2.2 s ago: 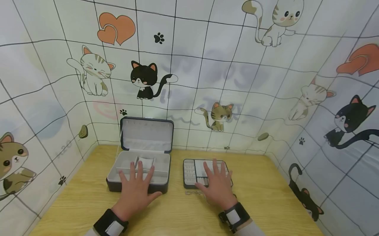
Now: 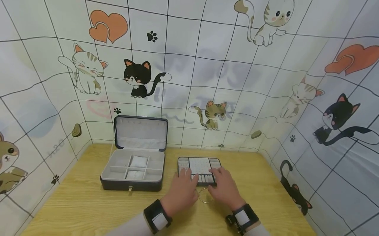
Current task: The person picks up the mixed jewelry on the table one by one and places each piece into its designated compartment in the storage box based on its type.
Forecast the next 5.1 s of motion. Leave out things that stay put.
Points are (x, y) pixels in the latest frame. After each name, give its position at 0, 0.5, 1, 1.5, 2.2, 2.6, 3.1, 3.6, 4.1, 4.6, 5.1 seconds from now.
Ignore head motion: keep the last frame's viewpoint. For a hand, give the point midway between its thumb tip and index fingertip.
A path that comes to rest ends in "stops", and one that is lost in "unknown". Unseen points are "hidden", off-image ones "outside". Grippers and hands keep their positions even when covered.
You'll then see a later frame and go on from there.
left hand: (198, 184) (197, 184) (195, 182) (192, 181) (190, 183) stops
right hand: (212, 178) (220, 175) (219, 181) (218, 187) (219, 192) (219, 192) (219, 191) stops

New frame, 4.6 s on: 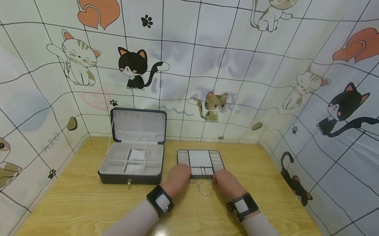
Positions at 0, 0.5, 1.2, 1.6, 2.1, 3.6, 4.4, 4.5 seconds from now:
small silver earring: hidden hidden (211, 177) (209, 173) (208, 170) (212, 158) (206, 161) (206, 161)
right hand: (219, 183) (217, 183) (213, 179) (212, 173) (212, 170) (216, 158) (209, 162) (209, 162)

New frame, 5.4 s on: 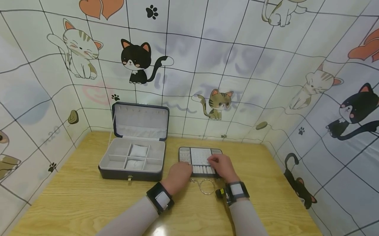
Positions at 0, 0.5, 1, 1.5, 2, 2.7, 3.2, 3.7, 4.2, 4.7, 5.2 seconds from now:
right hand: (211, 161) (209, 161) (209, 162) (209, 162) (208, 163) (208, 163) (209, 163) (211, 163) (216, 165) (219, 172) (220, 178)

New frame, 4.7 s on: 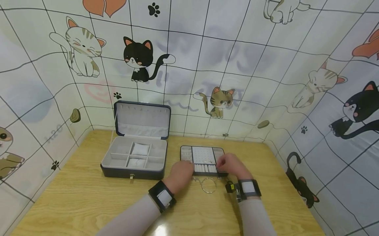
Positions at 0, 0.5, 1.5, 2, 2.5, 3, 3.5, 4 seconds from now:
right hand: (221, 170) (222, 176) (221, 180) stops

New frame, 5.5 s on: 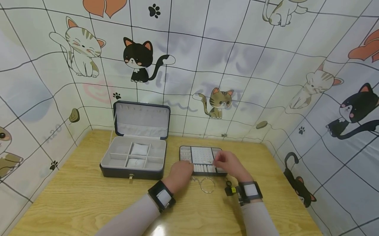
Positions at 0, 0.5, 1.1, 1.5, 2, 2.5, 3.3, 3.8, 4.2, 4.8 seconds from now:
small silver earring: (214, 163) (211, 162) (212, 158) (214, 159) (213, 157) (213, 155) (208, 155) stops
right hand: (217, 163) (214, 164) (216, 160) (216, 160) (215, 157) (215, 157) (211, 157) stops

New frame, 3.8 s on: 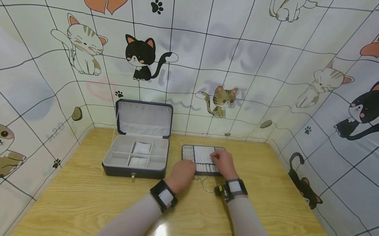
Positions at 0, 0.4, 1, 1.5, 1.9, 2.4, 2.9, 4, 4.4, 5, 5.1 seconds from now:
right hand: (213, 157) (213, 157) (213, 158) (213, 157) (213, 157) (214, 156) (215, 156) (218, 154) (225, 159) (232, 174) (233, 177)

